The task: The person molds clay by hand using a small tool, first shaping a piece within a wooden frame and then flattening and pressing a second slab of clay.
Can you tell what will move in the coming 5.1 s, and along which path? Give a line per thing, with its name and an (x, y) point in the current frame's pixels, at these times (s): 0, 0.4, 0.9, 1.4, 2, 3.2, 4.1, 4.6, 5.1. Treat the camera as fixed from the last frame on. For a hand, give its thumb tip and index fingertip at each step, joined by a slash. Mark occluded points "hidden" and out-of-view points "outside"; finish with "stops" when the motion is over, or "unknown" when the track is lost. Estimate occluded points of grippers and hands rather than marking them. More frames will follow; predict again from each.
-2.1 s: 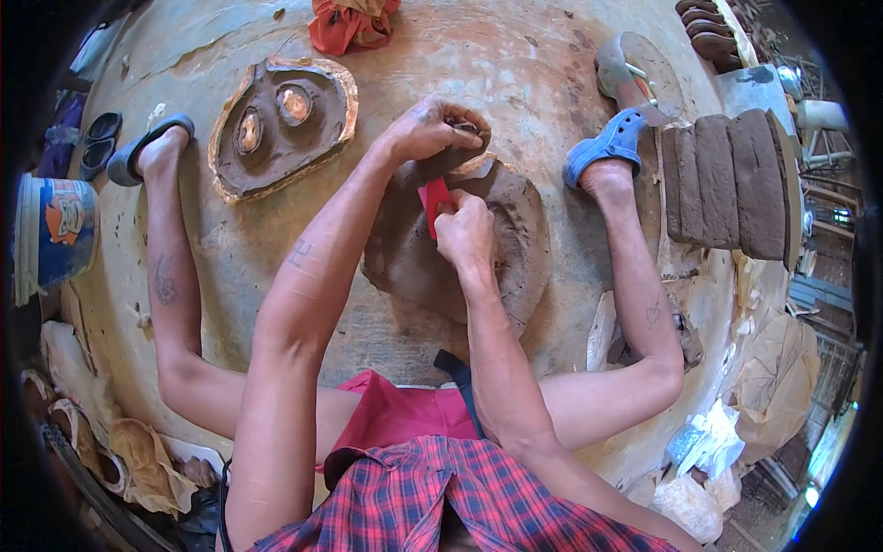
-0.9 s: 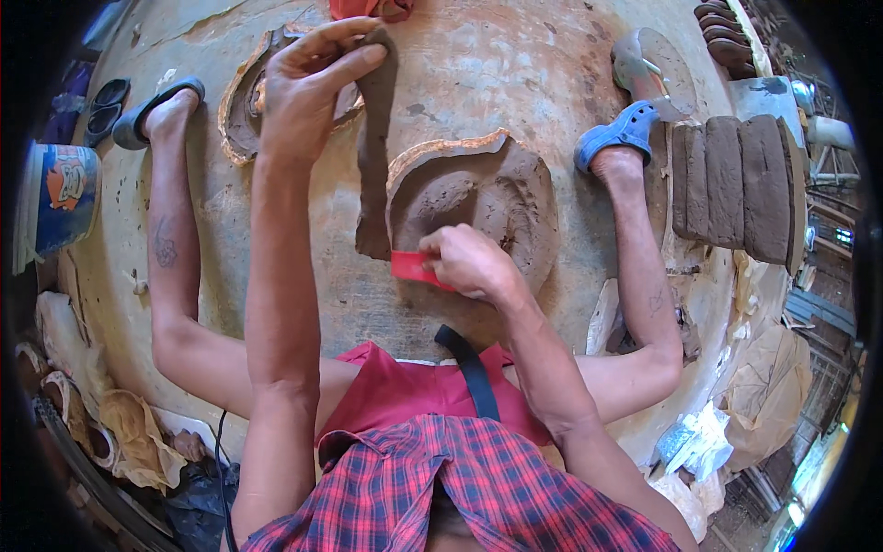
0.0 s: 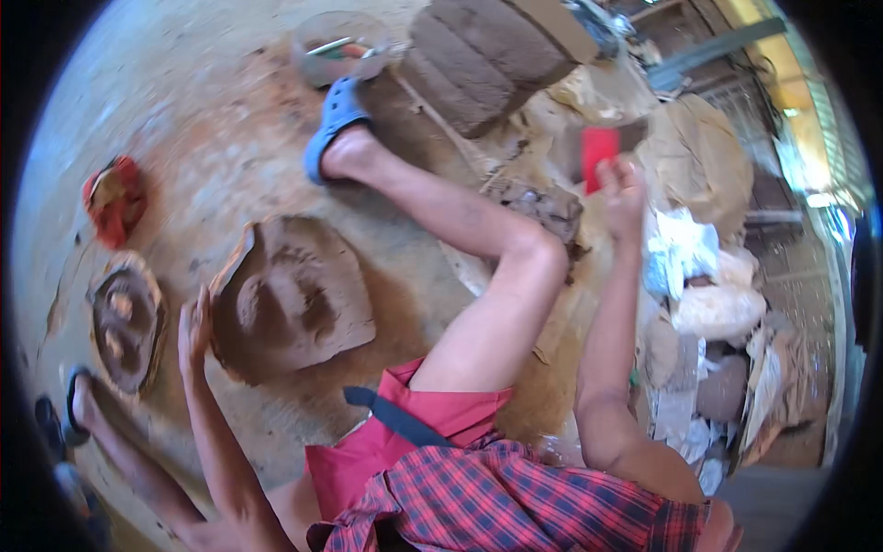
red plastic scraper: (599, 156) (609, 212) (310, 244) (281, 260) (271, 299) (328, 399) (439, 13) (621, 227) (382, 213)
clay-lined mold half: (290, 298) (296, 315) (300, 316) (305, 311) (316, 302) (316, 302) (316, 302) (303, 303) (308, 273)
wide curved clay strip: hidden hidden (246, 331) (246, 331) (246, 331) (252, 347) (380, 27) hidden hidden
left hand: (212, 284)/(216, 294) (240, 369)/(254, 370) (352, 376)/(361, 375) (295, 387)/(298, 386) (298, 384)/(299, 383) (277, 390)/(280, 390) (255, 379)/(264, 392) (259, 380)/(263, 379) (257, 347)/(263, 338)
right hand: (600, 179)/(600, 181) (609, 216)/(607, 220) (307, 241)/(304, 243) (275, 260)/(275, 262) (266, 299)/(269, 295) (329, 390)/(329, 385) (416, 47)/(423, 31) (616, 220)/(622, 224) (379, 209)/(379, 213)

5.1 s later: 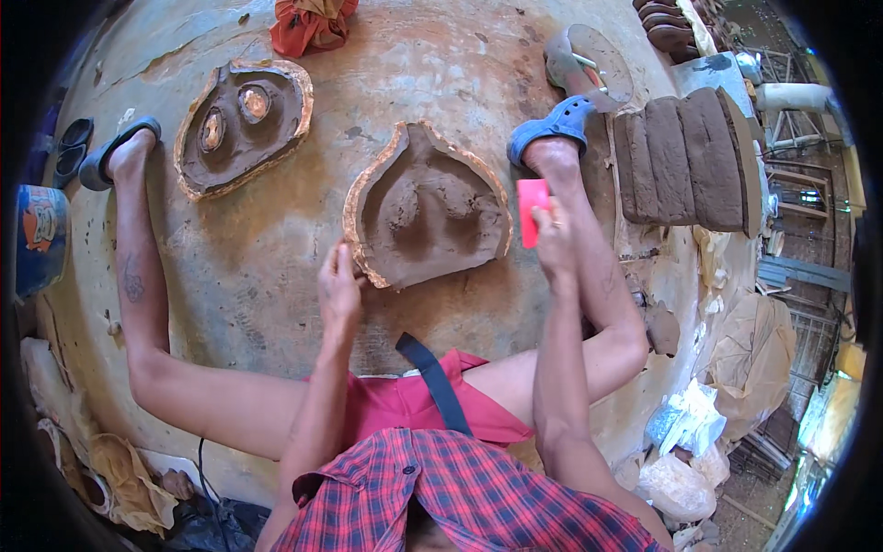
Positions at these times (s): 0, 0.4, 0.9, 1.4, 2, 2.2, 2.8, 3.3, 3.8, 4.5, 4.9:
red plastic scraper: (533, 211) (502, 250) (323, 214) (358, 240) (449, 292) (474, 300) (474, 300) (474, 300) (453, 308) (445, 177) (442, 187)
clay-lined mold half: (428, 210) (405, 206) (417, 186) (408, 196) (408, 196) (408, 196) (408, 196) (408, 196) (397, 197) stops
small clay trimming: hidden hidden hidden hidden (378, 302) (411, 346) (451, 285) (671, 340) (659, 323) stops
left hand: (338, 240)/(344, 235) (311, 184)/(322, 190) (417, 268)/(410, 272) (444, 269)/(418, 275) (412, 300)/(410, 295) (414, 351)/(421, 341) (440, 308)/(433, 219) (296, 157)/(293, 145) (315, 177)/(317, 173) (429, 244)/(401, 159) (432, 237)/(410, 153)
right hand: (539, 208)/(533, 210) (505, 241)/(495, 235) (345, 218)/(341, 210) (375, 237)/(379, 233) (462, 296)/(471, 288) (429, 304)/(443, 275) (476, 285)/(477, 261) (691, 337)/(700, 334) (463, 301)/(457, 289) (465, 183)/(454, 168) (457, 192)/(444, 177)

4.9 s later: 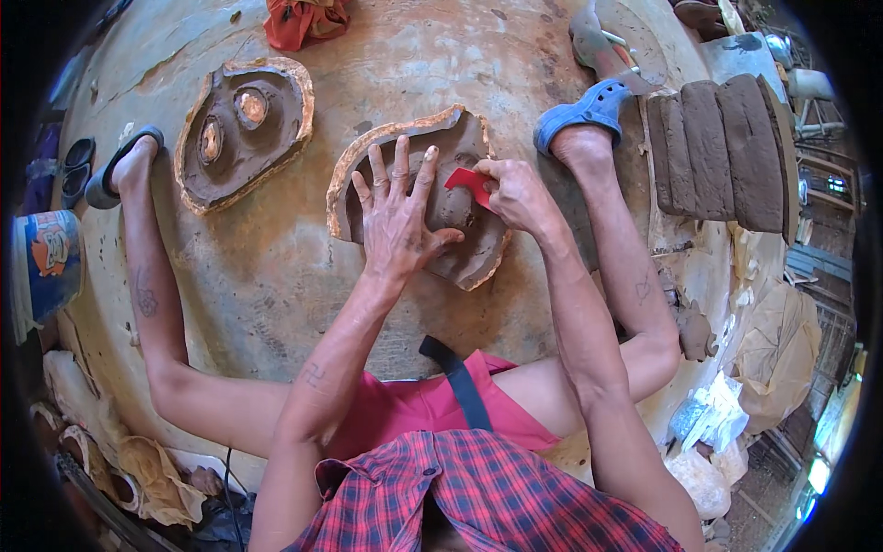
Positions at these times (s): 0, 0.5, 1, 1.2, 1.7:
red plastic scraper: (470, 185) (479, 251) (438, 161) (433, 167) (415, 216)
left hand: (461, 238)/(433, 150) (425, 243)/(446, 191) (389, 209)/(371, 164) (390, 205)/(373, 155) (389, 199)/(388, 165)
right hand: (487, 188)/(472, 172) (488, 232)/(477, 218) (455, 162)/(446, 154) (452, 168)/(442, 160) (437, 201)/(426, 190)

